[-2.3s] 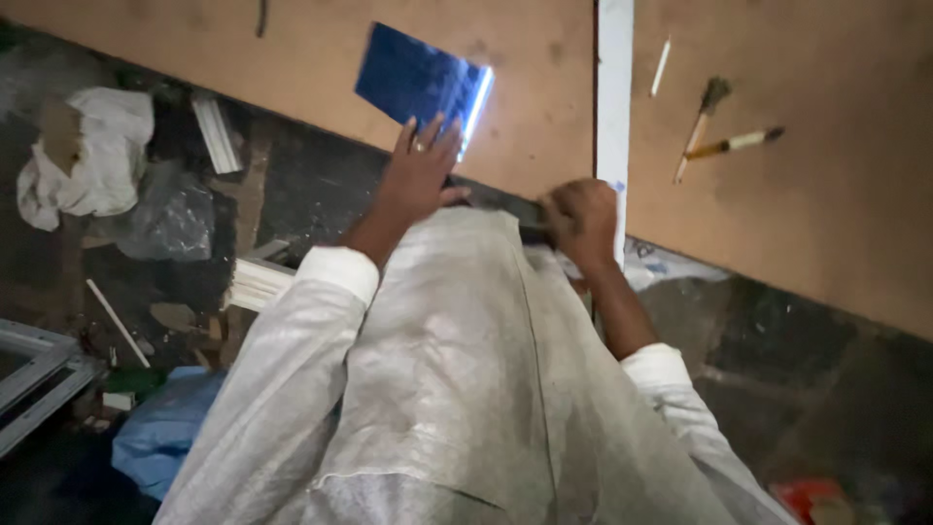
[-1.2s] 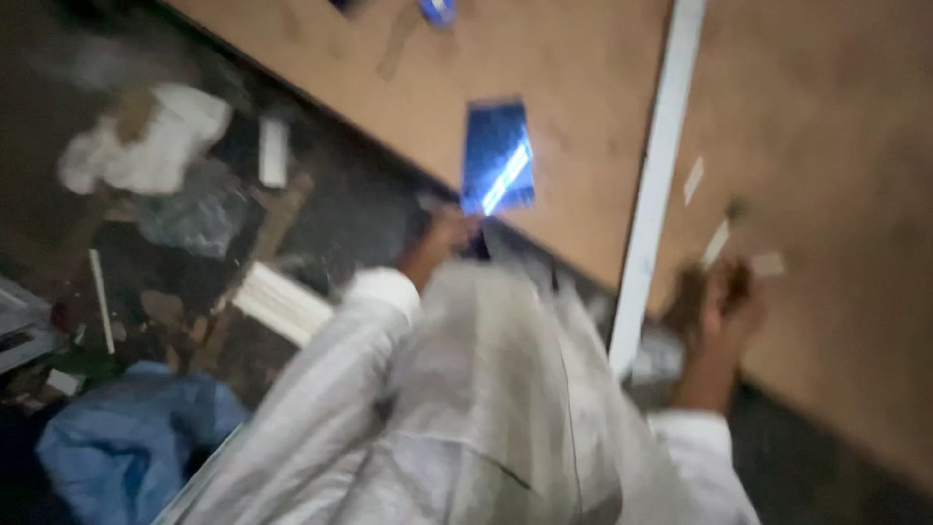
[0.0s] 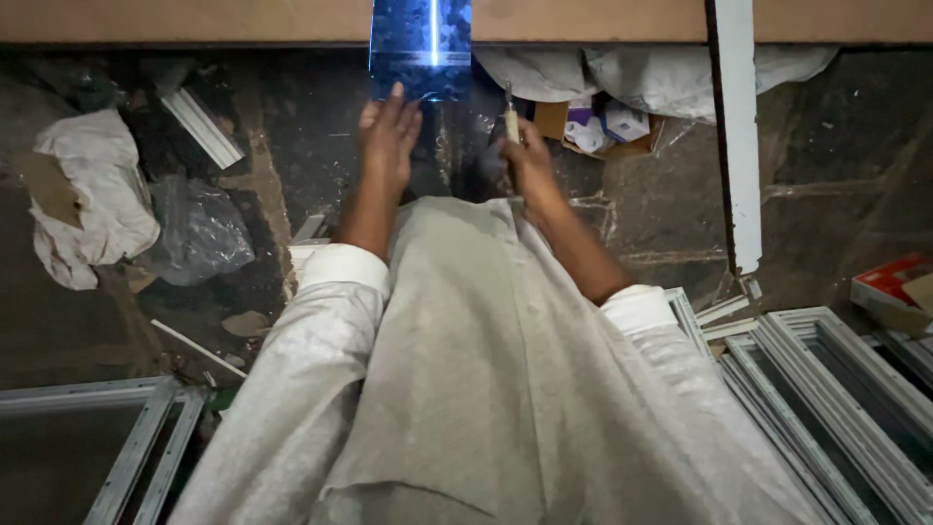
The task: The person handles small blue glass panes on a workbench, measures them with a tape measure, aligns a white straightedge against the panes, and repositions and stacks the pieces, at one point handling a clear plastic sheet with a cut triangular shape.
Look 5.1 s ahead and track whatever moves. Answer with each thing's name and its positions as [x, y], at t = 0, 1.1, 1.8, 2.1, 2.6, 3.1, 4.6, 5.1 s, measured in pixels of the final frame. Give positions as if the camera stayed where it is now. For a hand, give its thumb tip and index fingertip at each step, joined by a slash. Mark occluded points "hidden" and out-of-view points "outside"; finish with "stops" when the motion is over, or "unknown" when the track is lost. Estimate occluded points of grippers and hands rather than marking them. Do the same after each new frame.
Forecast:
square blue glass pane: [421, 36] [451, 25] [444, 33] [442, 35] [441, 40] [440, 42] [438, 38] outside
glass cutter with amber handle: [512, 128] [475, 117] [476, 112] [473, 111] [470, 123] [463, 126] [427, 125] [543, 112]
left hand: [402, 72]/[395, 82] [401, 92]/[399, 101] [396, 93]/[397, 98] [395, 95]/[397, 100] [394, 96]/[395, 105] [394, 99]/[394, 103] [396, 89]/[395, 93] [391, 116]/[388, 119]
right hand: [500, 139]/[500, 121] [455, 125]/[447, 121] [449, 124]/[450, 134] [448, 117]/[448, 124] [446, 127]/[448, 129] [438, 132]/[444, 130] [406, 132]/[403, 124] [439, 140]/[439, 138]

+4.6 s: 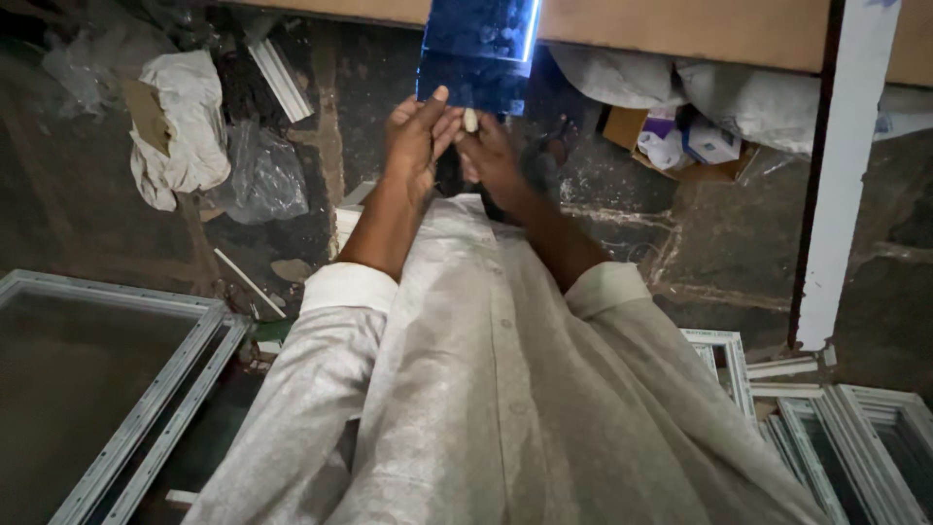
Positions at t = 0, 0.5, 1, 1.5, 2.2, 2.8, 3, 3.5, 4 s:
square blue glass pane: [481, 36] outside stops
narrow blue glass strip: hidden [467, 106] [465, 89] [487, 52] [494, 14] outside outside outside outside
glass cutter with amber handle: [471, 122] [601, 127] [735, 133] outside stops
left hand: [447, 78]/[448, 82] [440, 105]/[437, 107] [429, 99]/[426, 100] [448, 52]/[454, 69] outside/[452, 12] outside outside outside outside
right hand: [451, 125]/[450, 115] [488, 136]/[490, 134] [716, 132]/[717, 143] outside [706, 44]/[706, 40] outside [630, 5]/[605, 0] outside outside

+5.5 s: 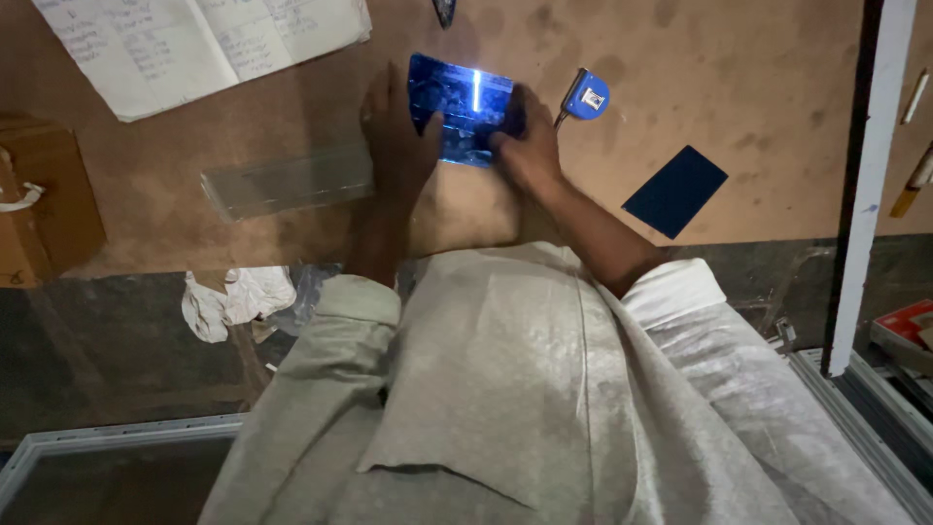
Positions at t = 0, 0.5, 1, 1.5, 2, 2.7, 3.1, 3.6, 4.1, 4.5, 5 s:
square blue glass pane: [675, 191] [675, 191] [675, 191] [675, 191] [675, 191] [675, 191] [675, 191] [675, 191] [675, 191] [657, 174] [655, 175]
left hand: [439, 115]/[392, 62] [435, 132]/[443, 62] [432, 123]/[438, 59] [416, 130]/[439, 59] [422, 120]/[438, 61] [450, 126]/[448, 54] [445, 117]/[441, 53] [445, 109]/[442, 50] [441, 107]/[439, 39] [520, 152]/[525, 133] [596, 184]/[592, 169]
right hand: [496, 138]/[513, 84] [475, 131]/[494, 65] [481, 133]/[494, 73] [486, 151]/[493, 70] [488, 146]/[492, 73] [519, 150]/[540, 104] [564, 209]/[578, 189] [575, 223]/[583, 210] [599, 256]/[605, 248] [672, 227]/[669, 223] [671, 205]/[660, 203]

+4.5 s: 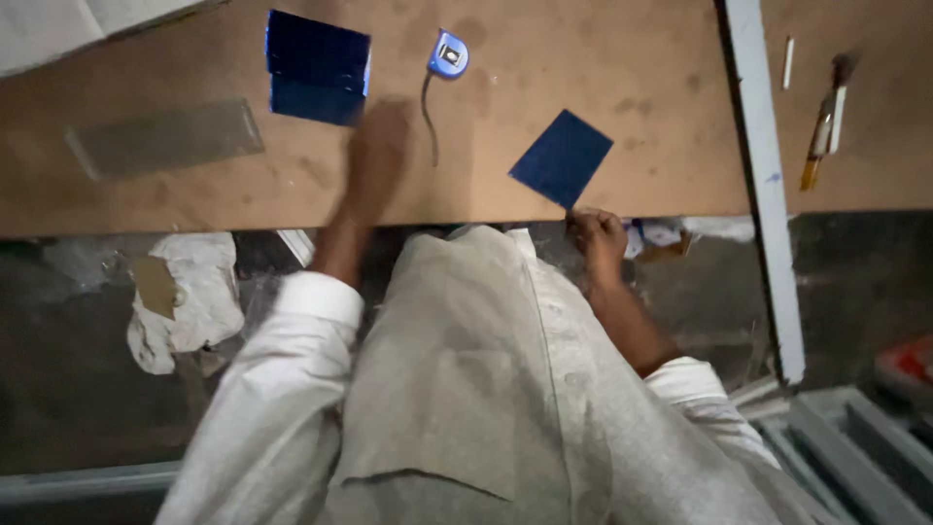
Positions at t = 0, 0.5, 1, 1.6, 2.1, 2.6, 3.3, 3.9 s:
square blue glass pane: [561, 159] [552, 154] [554, 158] [585, 138] [607, 166] [604, 169] [533, 141] [526, 151]
left hand: [404, 123]/[407, 104] [496, 165]/[493, 153] [522, 164]/[505, 168] [497, 187]/[495, 190] [530, 225]/[526, 218] [552, 226]/[542, 217] [525, 165]/[524, 159] [509, 177]/[513, 170]
right hand: [585, 213]/[583, 211] [574, 185]/[565, 185] [579, 171]/[587, 189] [588, 171]/[587, 155] [595, 202]/[599, 182] [589, 204]/[591, 187] [589, 215]/[583, 208] [592, 258]/[591, 258]

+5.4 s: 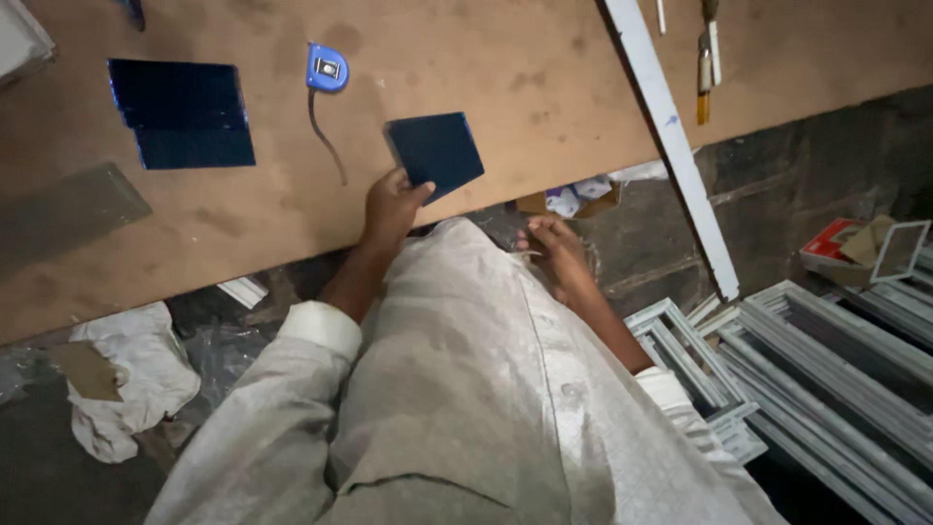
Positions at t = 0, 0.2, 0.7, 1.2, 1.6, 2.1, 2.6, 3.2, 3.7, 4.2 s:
square blue glass pane: [436, 155] [430, 148] [408, 134] [435, 132] [443, 133] [448, 127] [458, 129] [469, 141] [468, 137] [502, 118]
left hand: [431, 186]/[428, 176] [430, 177]/[416, 171] [399, 155]/[390, 154] [435, 162]/[413, 157] [434, 160]/[419, 154] [436, 151]/[426, 145] [444, 149]/[431, 139] [452, 158]/[439, 148] [450, 155]/[443, 146] [480, 146]/[473, 138]
right hand: [534, 224]/[532, 225] [534, 213]/[532, 214] [591, 159]/[581, 165] [581, 152]/[574, 154] [584, 138]/[573, 143] [571, 119]/[558, 129] [574, 120]/[567, 132] [578, 140]/[567, 143] [571, 137]/[558, 143] [542, 121]/[527, 128]

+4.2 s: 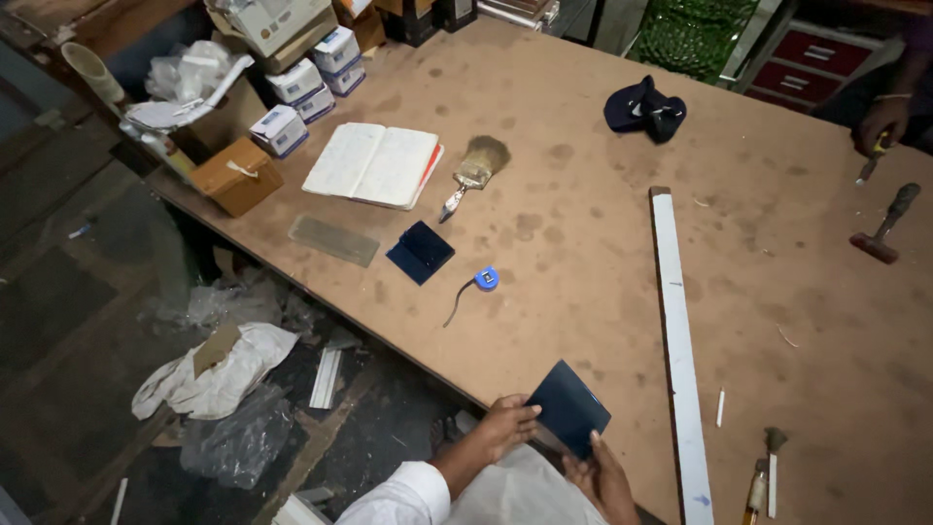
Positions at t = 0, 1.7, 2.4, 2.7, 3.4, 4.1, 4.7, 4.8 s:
square blue glass pane: [567, 408] [580, 457] [574, 400] [568, 421] [587, 403] [595, 366] stops
left hand: [538, 408]/[539, 403] [586, 223]/[586, 189] [551, 423]/[556, 418] [559, 434]/[559, 431] [516, 371]/[519, 368] [509, 363]/[510, 367] [523, 363]/[525, 360] [527, 368]/[527, 361]
right hand: [596, 437]/[583, 435] [596, 482]/[601, 480] [581, 446]/[587, 424] [597, 455]/[588, 447] [598, 419]/[603, 428] [602, 388]/[603, 384] [606, 393]/[601, 389] [603, 399]/[603, 396]

